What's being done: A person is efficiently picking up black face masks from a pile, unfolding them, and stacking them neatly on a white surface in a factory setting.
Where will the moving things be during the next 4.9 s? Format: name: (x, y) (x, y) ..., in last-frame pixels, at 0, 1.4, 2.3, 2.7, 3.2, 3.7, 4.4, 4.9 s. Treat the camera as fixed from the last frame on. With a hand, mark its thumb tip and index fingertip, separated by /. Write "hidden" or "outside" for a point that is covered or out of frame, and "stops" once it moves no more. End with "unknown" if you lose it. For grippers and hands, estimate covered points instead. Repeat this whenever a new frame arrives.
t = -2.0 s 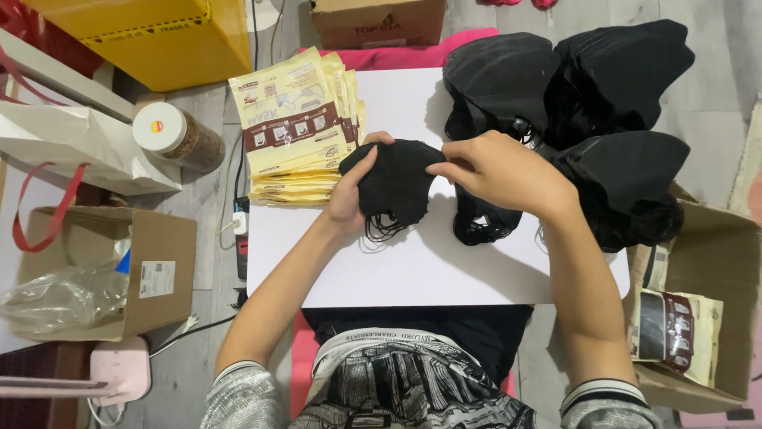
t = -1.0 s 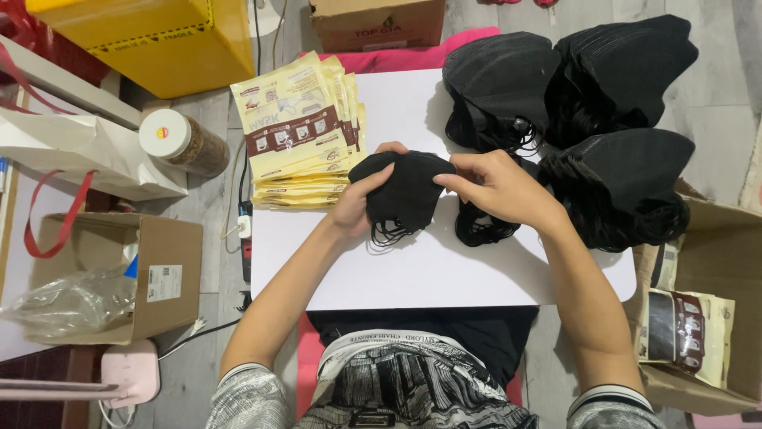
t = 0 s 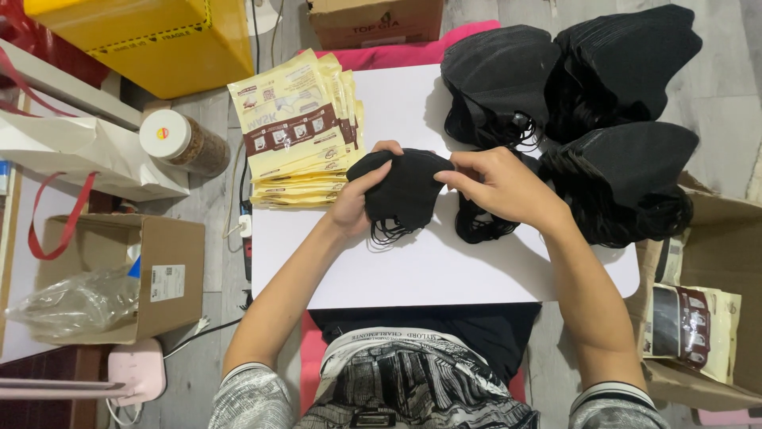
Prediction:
left hand: (392, 161)/(403, 152) (387, 148)/(403, 144) (385, 147)/(400, 143) (380, 148)/(396, 144) stops
right hand: (440, 174)/(455, 190) (489, 192)/(486, 163) (503, 187)/(483, 165) (513, 192)/(494, 164) (504, 191)/(507, 172) (503, 191)/(512, 170) (495, 199)/(506, 183) (509, 201)/(509, 190)

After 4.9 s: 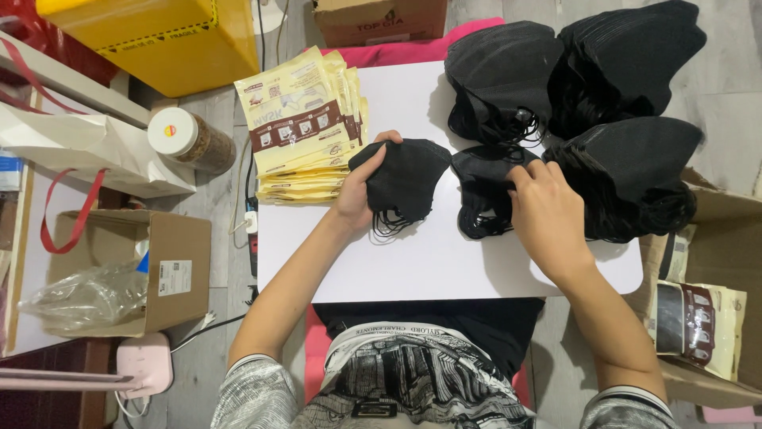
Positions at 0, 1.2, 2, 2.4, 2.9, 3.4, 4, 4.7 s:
stack of black face masks: (402, 176) (404, 166) (403, 164) stops
single black face mask: (492, 173) (437, 214) (427, 214) (426, 213) (425, 212) (419, 206) (419, 201) (411, 190)
left hand: (385, 146)/(401, 141) (386, 145)/(401, 140) (385, 144)/(401, 138) (386, 144)/(403, 139) (387, 143)/(403, 137) (384, 144)/(400, 140) (389, 147)/(405, 144) (387, 148)/(413, 154)
right hand: (515, 195)/(514, 185) (452, 188)/(457, 190) (440, 187)/(443, 193) (438, 186)/(443, 192) (441, 184)/(442, 190) (440, 184)/(436, 183) (448, 182)/(436, 179) (435, 174)/(445, 170)

